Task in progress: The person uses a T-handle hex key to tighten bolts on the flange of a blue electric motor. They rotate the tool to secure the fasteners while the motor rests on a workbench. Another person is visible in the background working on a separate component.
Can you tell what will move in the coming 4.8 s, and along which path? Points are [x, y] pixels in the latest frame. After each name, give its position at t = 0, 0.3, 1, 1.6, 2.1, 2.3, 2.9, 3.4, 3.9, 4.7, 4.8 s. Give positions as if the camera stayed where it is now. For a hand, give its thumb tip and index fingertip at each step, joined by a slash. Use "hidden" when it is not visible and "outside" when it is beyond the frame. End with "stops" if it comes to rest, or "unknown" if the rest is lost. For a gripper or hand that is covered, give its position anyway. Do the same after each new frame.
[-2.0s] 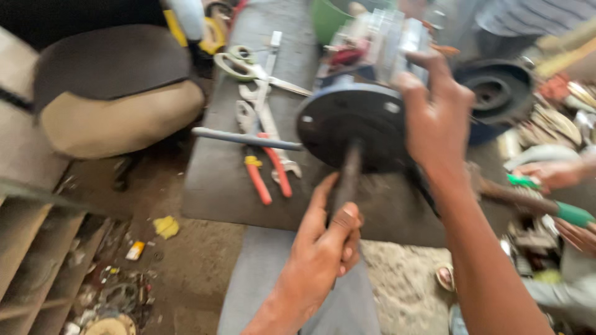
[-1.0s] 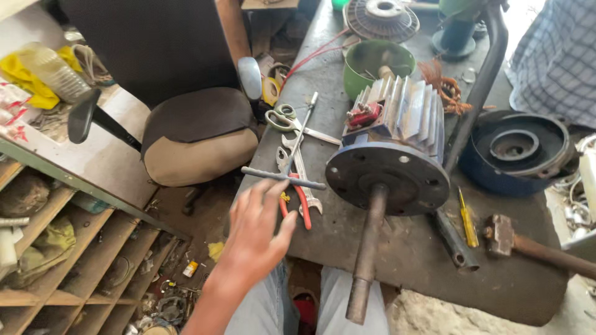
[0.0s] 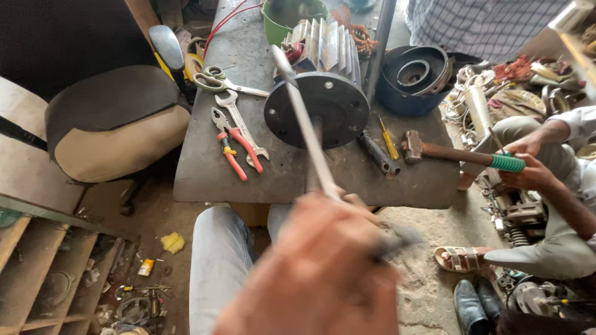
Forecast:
T-handle socket wrench: [314, 149] [386, 187] [377, 185] [372, 180] [376, 180] [377, 182] [375, 177] [379, 182] [375, 176] [368, 185] [370, 184]
left hand: [373, 262]/[369, 244] [448, 313]/[437, 286] [419, 296]/[410, 276] [442, 274]/[443, 253] [397, 274]/[399, 270] [394, 261]/[398, 267] [381, 253]/[373, 261] [386, 251]/[374, 268] [376, 247]/[366, 252] [357, 247]/[349, 261] [362, 253]/[359, 256]
right hand: [445, 202]/[432, 186] [504, 185]/[474, 189] [510, 173]/[473, 177] [511, 167]/[482, 169] [512, 165]/[484, 174] [506, 167]/[478, 169] [485, 152]/[480, 165] [488, 154]/[480, 170] [487, 151]/[476, 167] [479, 166]/[468, 172] [467, 178]/[457, 179]

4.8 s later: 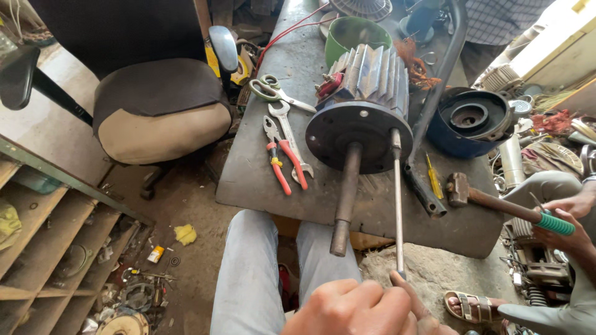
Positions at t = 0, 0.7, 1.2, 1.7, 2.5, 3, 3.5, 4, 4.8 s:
T-handle socket wrench: [399, 221] [409, 231] [419, 222] [420, 232] [430, 244] [434, 241] stops
left hand: [404, 306]/[401, 310] [465, 301]/[440, 299] [470, 303]/[431, 299] [413, 310]/[389, 325] [425, 300]/[430, 292] [440, 280]/[444, 285] [451, 287]/[450, 286] [445, 287]/[437, 251] outside/[418, 306]
right hand: [495, 228]/[483, 226] [420, 287]/[416, 262] [418, 302]/[412, 270] [456, 334]/[442, 294] [536, 228]/[514, 219] [489, 280]/[473, 279] [479, 310]/[463, 308] [497, 276]/[468, 261] [438, 250]/[427, 243]

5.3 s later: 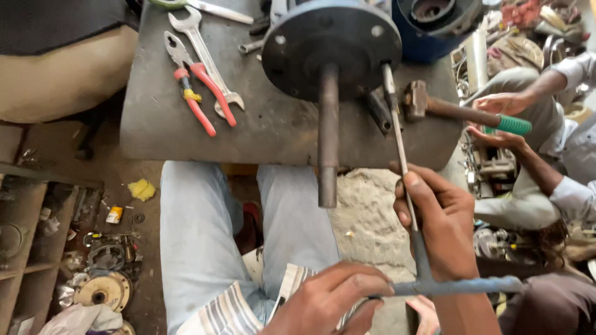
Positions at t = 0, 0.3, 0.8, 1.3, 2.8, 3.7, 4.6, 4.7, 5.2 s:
T-handle socket wrench: [406, 181] [405, 183] [400, 184] [380, 178] [390, 180] [392, 185] [381, 193] [380, 189] [386, 189]
left hand: [375, 307]/[379, 291] [375, 312]/[381, 298] [369, 303]/[367, 280] [397, 284]/[386, 285] [302, 295]/[301, 260] [304, 279]/[306, 259] [311, 274]/[315, 259] [314, 277]/[318, 258] [300, 271]/[312, 253]
right hand: [409, 179]/[393, 171] [410, 178]/[393, 168] [405, 169]/[388, 162] [391, 168]/[367, 161] [395, 177]/[375, 168] [391, 180]/[365, 158] [393, 173]/[371, 163] [388, 172]/[371, 164] [382, 160]/[372, 166]

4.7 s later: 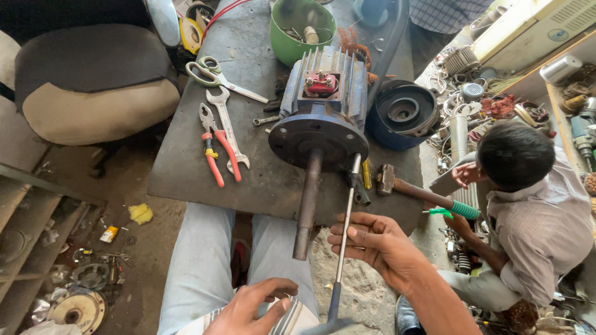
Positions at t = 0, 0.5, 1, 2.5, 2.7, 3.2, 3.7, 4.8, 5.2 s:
T-handle socket wrench: [345, 240] [348, 241] [351, 241] [234, 231] [185, 226] [151, 229] [162, 228] [186, 227] [189, 229]
left hand: [285, 303]/[291, 289] [275, 298]/[286, 285] [275, 298]/[284, 284] [262, 273]/[273, 295] [213, 263]/[227, 283] [184, 266]/[197, 287] [191, 266]/[203, 286] [213, 260]/[223, 283] [217, 260]/[225, 285]
right hand: [351, 228]/[341, 220] [347, 218]/[341, 222] [345, 228]/[345, 226] [352, 158]/[350, 161] [357, 155]/[359, 158] [360, 154]/[366, 158] [358, 154]/[367, 158] [357, 151]/[373, 157] [356, 152]/[372, 153]

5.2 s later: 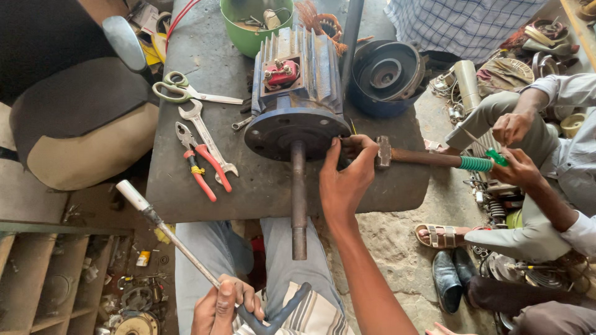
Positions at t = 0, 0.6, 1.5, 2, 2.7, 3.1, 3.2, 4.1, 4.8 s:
T-handle socket wrench: [189, 257] [189, 255] [197, 263] [295, 229] [335, 204] [310, 215] [299, 215] [326, 213] [381, 195]
left hand: [223, 281]/[238, 302] [224, 283]/[240, 301] [234, 289]/[249, 309] [302, 265]/[301, 277] [310, 216]/[306, 204] [283, 218]/[277, 202] [270, 235]/[264, 214] [261, 299]/[254, 311] [279, 267]/[279, 282]
right hand: [334, 142]/[351, 140] [332, 147]/[344, 141] [421, 121]/[428, 113] [479, 160]/[479, 153] [474, 169]/[474, 164] [476, 160]/[474, 154] [477, 157]/[474, 150] [472, 162]/[465, 154] [462, 158]/[461, 157]

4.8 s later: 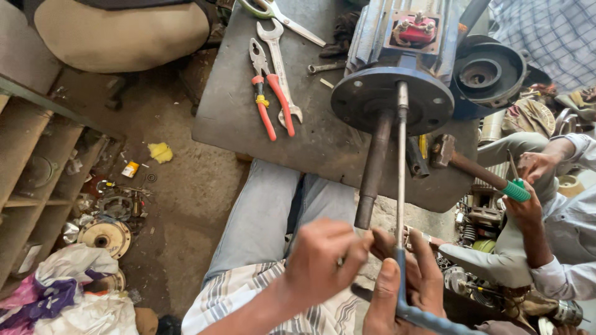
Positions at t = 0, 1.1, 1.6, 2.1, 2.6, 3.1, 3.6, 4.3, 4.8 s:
T-handle socket wrench: [401, 195] [387, 188] [387, 191] [332, 208] [397, 192] [382, 179] [390, 187] [391, 185] [383, 184]
left hand: [363, 237]/[348, 251] [374, 300]/[344, 280] [342, 310]/[327, 310] outside/[357, 329] [387, 147]/[375, 121] [405, 129]/[393, 93] [405, 123]/[397, 91] [405, 122]/[405, 88] [398, 123]/[397, 94]
right hand: [497, 188]/[497, 186] [499, 188]/[499, 188] [495, 192]/[498, 192] [503, 187]/[499, 190] [504, 189]/[500, 189] [507, 178]/[504, 179] [402, 255]/[405, 238] [401, 249]/[351, 231] [377, 242]/[348, 234]

